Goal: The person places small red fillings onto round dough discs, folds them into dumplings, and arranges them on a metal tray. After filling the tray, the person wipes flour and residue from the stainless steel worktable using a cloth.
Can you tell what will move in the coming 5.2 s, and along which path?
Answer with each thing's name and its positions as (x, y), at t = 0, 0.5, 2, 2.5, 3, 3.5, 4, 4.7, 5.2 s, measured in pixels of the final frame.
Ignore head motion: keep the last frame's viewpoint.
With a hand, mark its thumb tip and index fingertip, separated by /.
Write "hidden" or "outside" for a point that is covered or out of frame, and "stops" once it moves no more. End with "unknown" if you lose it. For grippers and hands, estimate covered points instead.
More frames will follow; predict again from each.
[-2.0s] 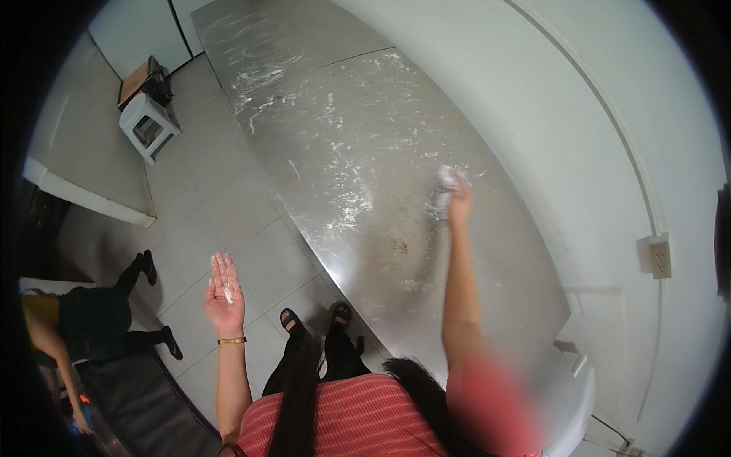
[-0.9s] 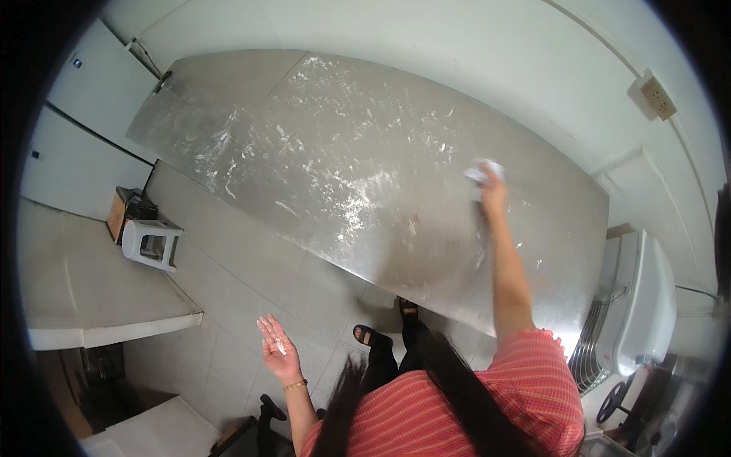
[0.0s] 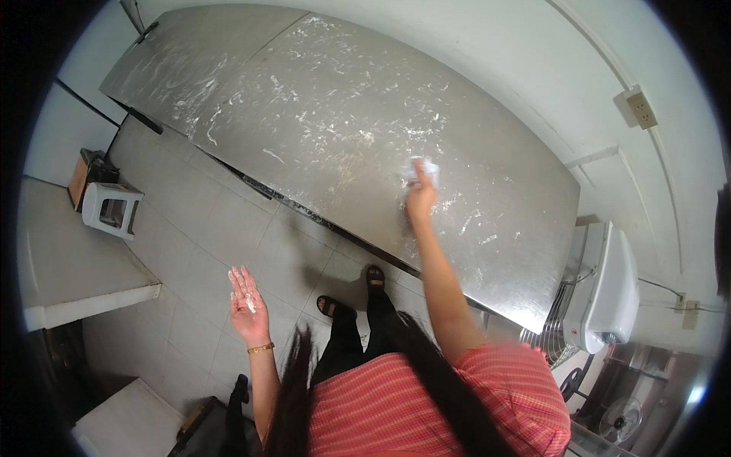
white cloth: (420, 173) (441, 195) (363, 117) (341, 139) (307, 169) (253, 163) (307, 174) (326, 196) (325, 158)
handful of flour crumbs: (250, 303) (260, 311) (338, 255) (337, 246) (337, 244) (334, 241) (335, 239) (319, 224) (318, 226)
left hand: (234, 293)/(230, 271) (245, 304)/(239, 281) (317, 252)/(316, 231) (316, 247)/(311, 226) (316, 245)/(311, 225) (315, 243)/(313, 221) (314, 241)/(312, 219) (302, 235)/(299, 211) (300, 233)/(295, 211)
right hand: (418, 186)/(416, 162) (441, 198)/(440, 177) (372, 124)/(359, 113) (351, 143)/(336, 133) (322, 170)/(300, 173) (261, 166)/(247, 173) (332, 176)/(313, 182) (328, 210)/(311, 195) (330, 167)/(311, 154)

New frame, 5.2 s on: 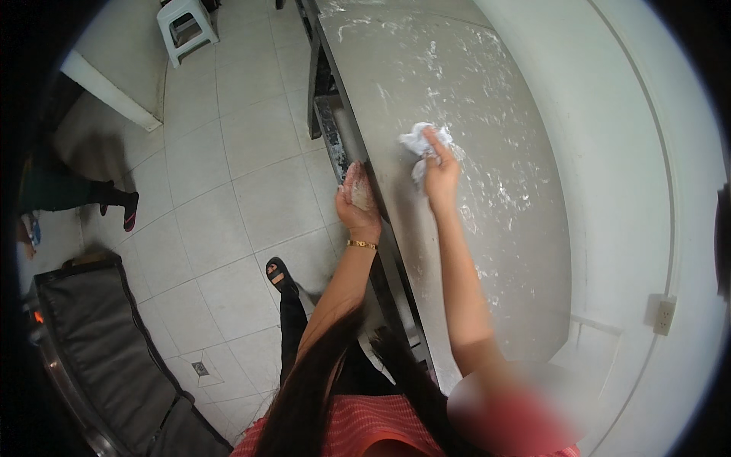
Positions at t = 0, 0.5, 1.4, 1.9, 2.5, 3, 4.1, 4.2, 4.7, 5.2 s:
white cloth: (429, 145) (331, 148) (492, 86) (434, 20) (359, 1) outside (459, 19) outside (489, 43) outside
handful of flour crumbs: (361, 195) (338, 188) (239, 54) (274, 32) outside outside outside outside outside outside
left hand: (341, 187)/(352, 163) (318, 177)/(333, 162) (234, 42)/(250, 38) (269, 24)/(287, 24) outside outside outside outside outside outside
right hand: (425, 156)/(421, 131) (348, 160)/(337, 134) (483, 82)/(493, 76) (431, 29)/(426, 13) (346, 10)/outside outside (450, 20)/(455, 15) (418, 2)/outside (483, 40)/(490, 39) outside

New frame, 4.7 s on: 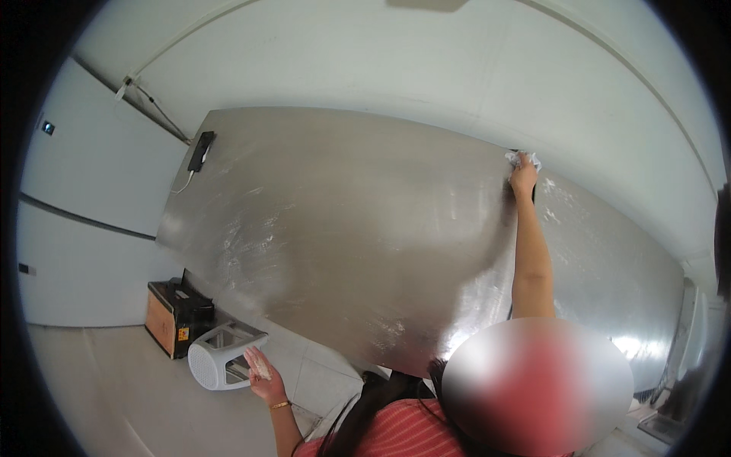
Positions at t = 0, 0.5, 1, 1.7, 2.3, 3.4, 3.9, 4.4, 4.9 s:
white cloth: (523, 161) (379, 202) (268, 209) (203, 236) (203, 225) (225, 210) (248, 172) (245, 157) (266, 140)
handful of flour crumbs: (262, 369) (259, 366) (231, 361) (166, 341) (159, 301) (152, 274) (150, 262) stops
left hand: (253, 369)/(244, 350) (251, 369)/(241, 350) (223, 363)/(216, 347) (160, 341)/(158, 329) (153, 300)/(151, 287) (147, 273)/(146, 260) (146, 262)/(146, 249) stops
right hand: (517, 163)/(515, 149) (383, 213)/(365, 203) (276, 210)/(257, 201) (199, 246)/(198, 234) (203, 243)/(199, 229) (223, 228)/(222, 211) (242, 180)/(244, 171) (238, 161)/(245, 150) (257, 146)/(265, 136)

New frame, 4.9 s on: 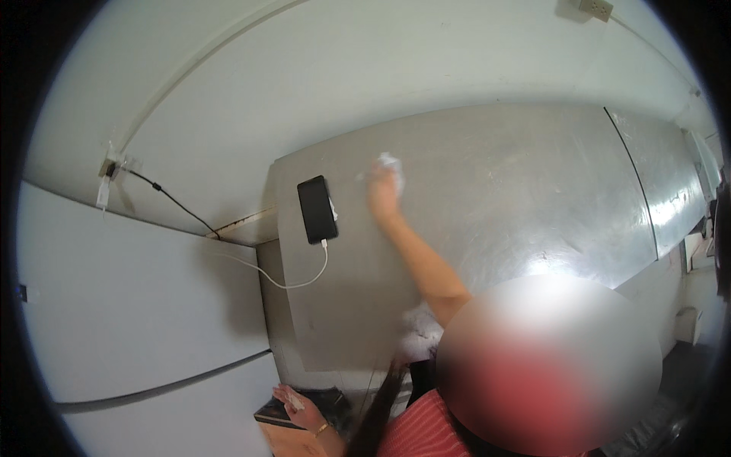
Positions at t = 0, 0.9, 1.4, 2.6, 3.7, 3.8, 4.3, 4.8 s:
white cloth: (385, 171) (401, 122) (525, 152) (496, 183) (457, 282) (446, 301) (509, 260) (578, 260)
handful of flour crumbs: (296, 402) hidden hidden (346, 438) (376, 438) (377, 437) (432, 442) (454, 438)
left hand: (285, 405)/(272, 391) (270, 406)/(257, 394) (262, 381)/(248, 369) (336, 443)/(319, 433) (368, 444)/(350, 432) (371, 444)/(352, 433) (426, 449)/(407, 441) (449, 445)/(430, 436)
right hand: (376, 182)/(378, 168) (389, 133)/(392, 124) (511, 166)/(518, 148) (484, 195)/(486, 181) (454, 289)/(451, 270) (446, 310)/(442, 292) (502, 278)/(501, 262) (571, 271)/(568, 260)

